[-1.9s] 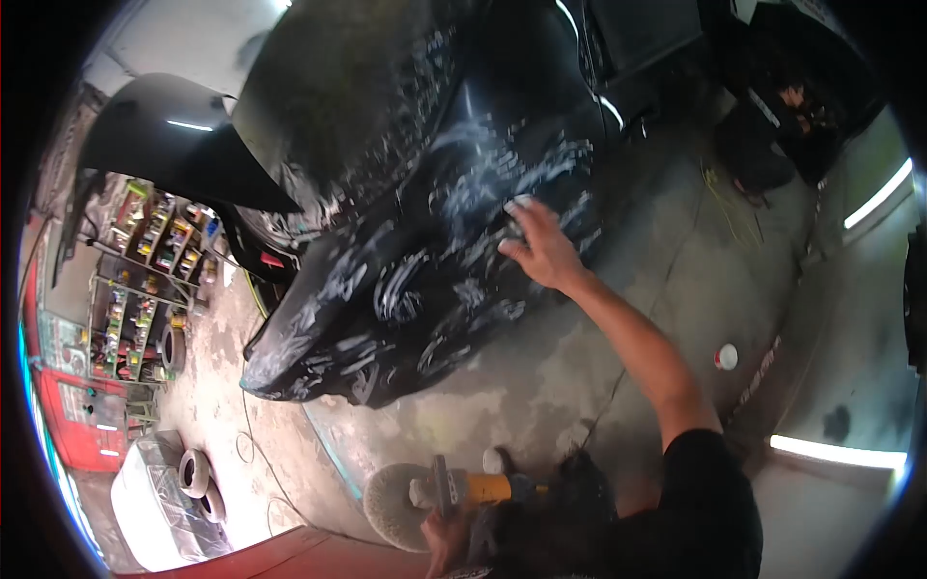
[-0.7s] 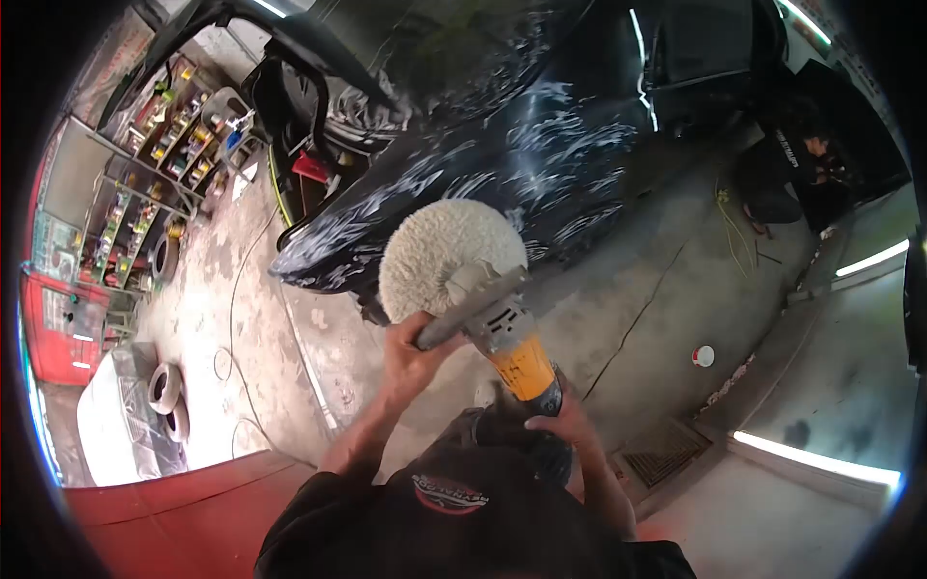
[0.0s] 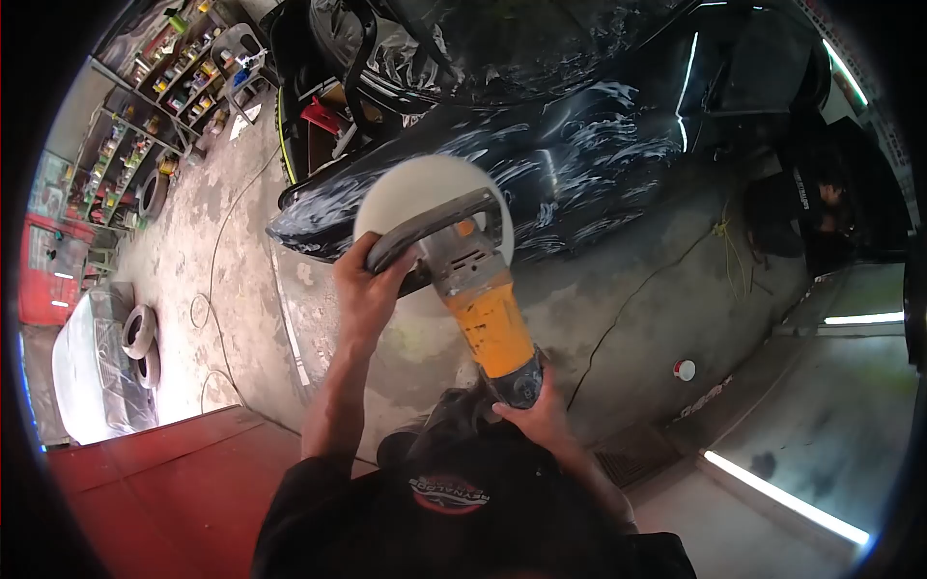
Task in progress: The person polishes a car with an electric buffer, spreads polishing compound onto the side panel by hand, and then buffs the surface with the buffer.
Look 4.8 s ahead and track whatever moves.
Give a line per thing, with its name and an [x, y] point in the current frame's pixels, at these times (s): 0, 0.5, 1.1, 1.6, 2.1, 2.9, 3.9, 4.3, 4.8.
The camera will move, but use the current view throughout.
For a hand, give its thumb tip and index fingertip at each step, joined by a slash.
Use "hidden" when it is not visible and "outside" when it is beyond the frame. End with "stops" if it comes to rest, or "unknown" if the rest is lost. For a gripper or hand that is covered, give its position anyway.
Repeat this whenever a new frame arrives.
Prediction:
yellow electric buffer with white wool pad: [463, 271] [604, 192] [509, 183] [478, 163] [452, 143] [367, 190] [442, 146] [360, 195] [541, 174]
left hand: [410, 250]/[401, 253] [581, 162]/[568, 157] [455, 169]/[443, 174] [414, 148]/[406, 148] [391, 128]/[386, 131] [294, 196]/[291, 198] [378, 138]/[370, 144] [284, 200]/[281, 208] [490, 156]/[474, 163]
right hand: [495, 406]/[532, 349] [607, 334]/[638, 287] [585, 345]/[617, 278] [562, 333]/[599, 262] [544, 311]/[579, 237] [507, 332]/[526, 244] [559, 296]/[577, 215] [487, 305]/[495, 231] [610, 327]/[635, 264]

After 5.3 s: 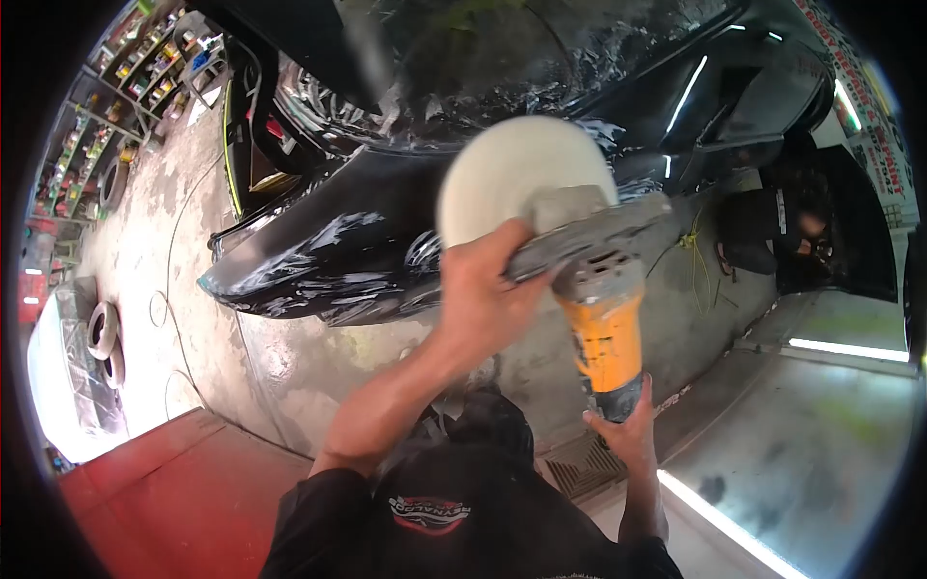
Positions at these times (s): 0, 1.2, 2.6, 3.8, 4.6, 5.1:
yellow electric buffer with white wool pad: [579, 253] [404, 274] [302, 288] [428, 280] [446, 256] [482, 276]
left hand: [556, 260]/[530, 257] [315, 321]/[302, 327] [225, 292]/[228, 290] [303, 260]/[287, 246] [343, 243]/[329, 215] [399, 271]/[367, 268]
right hand: [586, 413]/[627, 361] [590, 445]/[619, 347] [525, 514]/[550, 367] [566, 445]/[591, 343] [587, 448]/[623, 349] [602, 476]/[636, 378]

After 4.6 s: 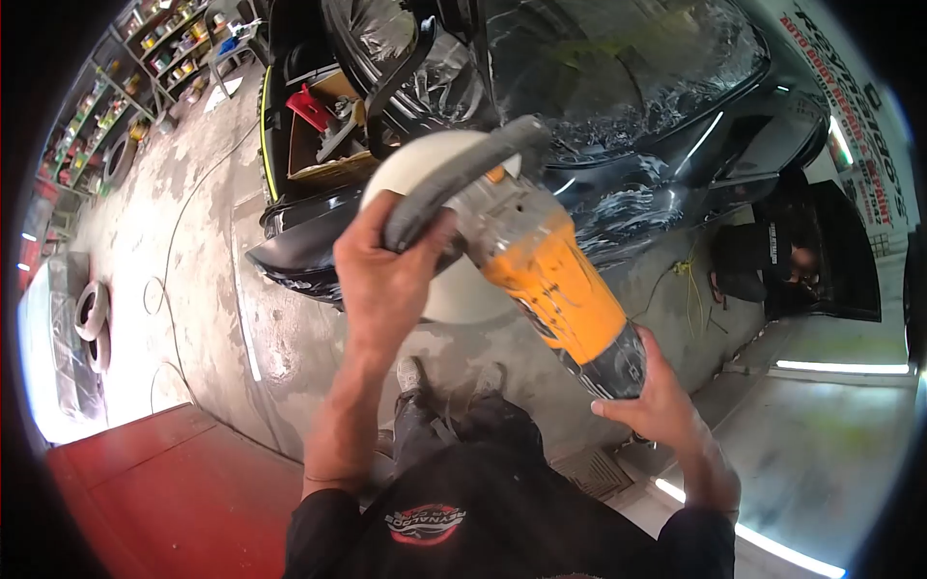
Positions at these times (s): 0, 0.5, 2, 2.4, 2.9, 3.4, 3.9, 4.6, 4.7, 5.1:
yellow electric buffer with white wool pad: [507, 239] [529, 256] [617, 280] [499, 291] [397, 299] [398, 297] [514, 254] [285, 311] [262, 313] [343, 314]
left hand: [448, 216]/[437, 196] [485, 240]/[460, 236] [625, 302]/[626, 288] [464, 330]/[443, 320] [339, 317]/[321, 311] [330, 323]/[312, 325] [477, 267]/[451, 263] [247, 350]/[235, 359] [228, 351]/[218, 360] [283, 343]/[269, 347]
right hand: [598, 403]/[623, 326] [611, 426]/[634, 349] [619, 417]/[642, 372] [563, 435]/[589, 376] [499, 442]/[527, 369] [504, 437]/[525, 363] [587, 421]/[619, 352] [429, 431]/[432, 329] [400, 428]/[394, 328] [464, 459]/[494, 379]

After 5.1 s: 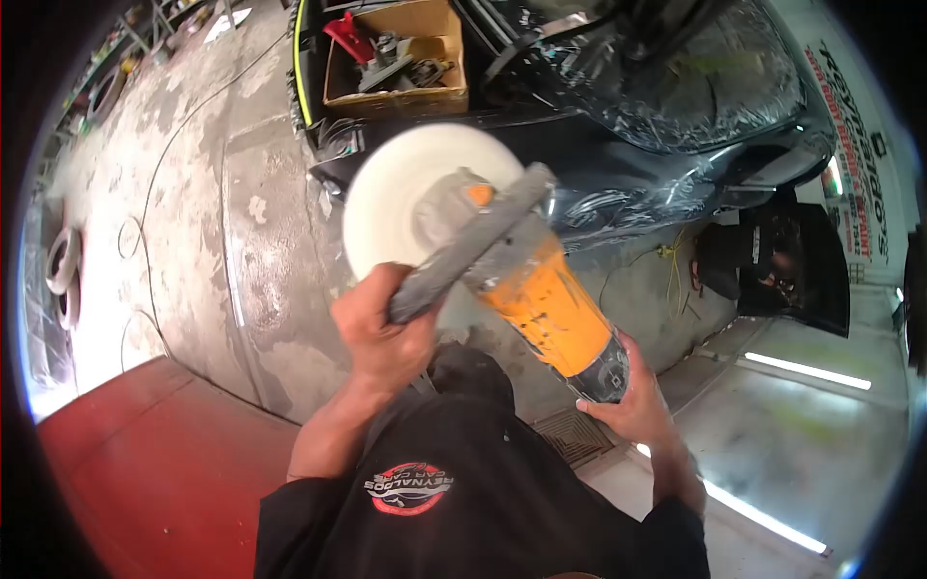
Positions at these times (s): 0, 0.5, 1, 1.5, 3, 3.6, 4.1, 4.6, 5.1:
yellow electric buffer with white wool pad: [495, 249] [631, 245] [625, 213] [619, 209] [673, 245] [751, 222] [736, 230] [771, 218] [736, 217]
left hand: [439, 276]/[418, 280] [626, 244]/[619, 235] [616, 196]/[606, 184] [606, 188]/[602, 170] [711, 272]/[722, 267] [770, 236]/[780, 230] [758, 245]/[769, 242] [787, 222]/[795, 219] [765, 241]/[773, 238]
right hand: [583, 400]/[612, 325] [620, 403]/[652, 357] [609, 389]/[638, 351] [600, 378]/[633, 338] [638, 356]/[647, 331] [693, 303]/[704, 290] [678, 320]/[691, 302] [718, 291]/[731, 280] [686, 320]/[701, 305]

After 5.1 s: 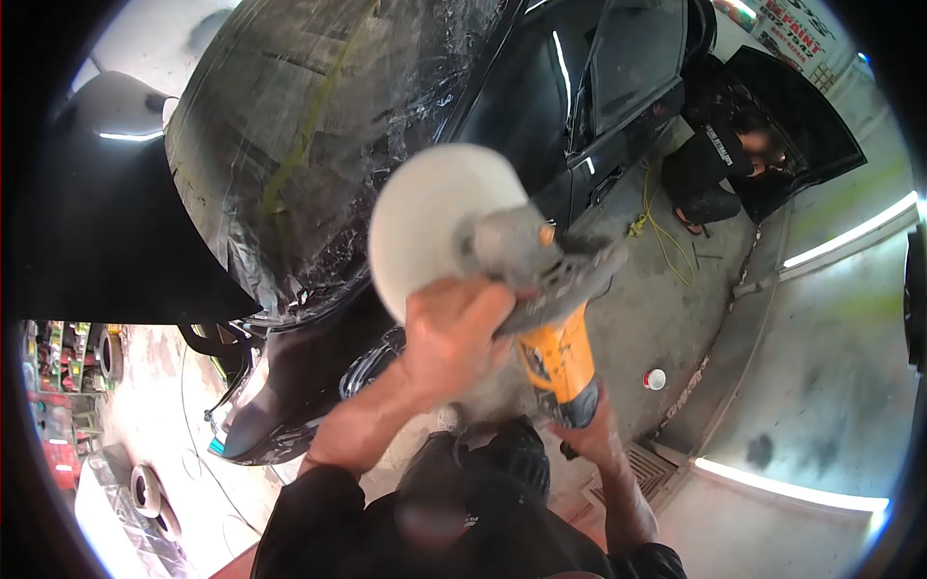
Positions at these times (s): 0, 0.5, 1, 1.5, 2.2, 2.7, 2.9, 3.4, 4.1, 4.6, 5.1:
yellow electric buffer with white wool pad: [510, 263] [548, 256] [609, 187] [607, 236] [600, 259] [604, 214] [593, 246] [605, 165] [633, 122] [558, 225] [577, 154]
left hand: [514, 312]/[504, 311] [589, 286]/[588, 287] [642, 203]/[652, 191] [634, 244]/[634, 234] [620, 270]/[625, 258] [649, 223]/[649, 223] [628, 261]/[636, 246] [637, 192]/[646, 172] [643, 126]/[644, 110] [616, 282]/[569, 264] [587, 200]/[575, 171]
right hand: [548, 422]/[581, 377] [585, 393]/[600, 345] [616, 336]/[629, 296] [626, 366]/[636, 327] [641, 375]/[644, 338] [631, 344]/[639, 308] [627, 367]/[632, 328] [633, 309]/[647, 269] [643, 270]/[657, 227] [640, 335]/[641, 283] [640, 291]/[649, 238]

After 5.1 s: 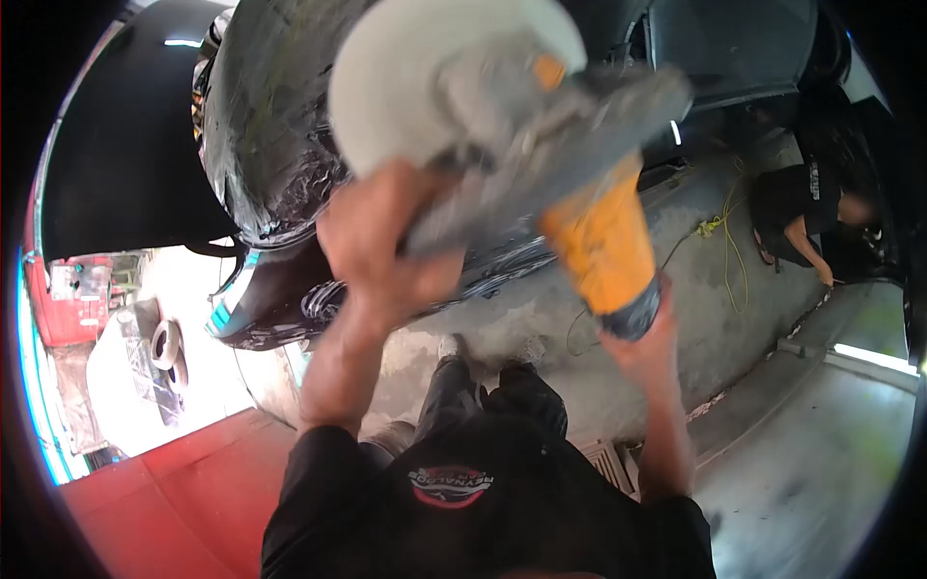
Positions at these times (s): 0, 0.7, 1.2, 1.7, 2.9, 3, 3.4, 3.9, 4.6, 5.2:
yellow electric buffer with white wool pad: [529, 130] [613, 67] [571, 216] [654, 117] [589, 233] [602, 235] [609, 239] [550, 229] [628, 120] [580, 205]
left hand: [459, 211]/[425, 173] [585, 61]/[551, 24] [598, 266]/[586, 271] [676, 145]/[691, 131] [597, 280]/[604, 273] [621, 271]/[618, 268] [618, 271]/[618, 265] [566, 281]/[555, 268] [658, 156]/[663, 141] [574, 281]/[605, 254]
right hand: [600, 325]/[643, 264] [616, 290]/[667, 231] [567, 378]/[605, 329] [622, 315]/[673, 268] [578, 383]/[612, 344] [584, 386]/[617, 347] [597, 388]/[627, 353] [581, 379]/[616, 334] [610, 323]/[663, 272] [586, 369]/[626, 321]

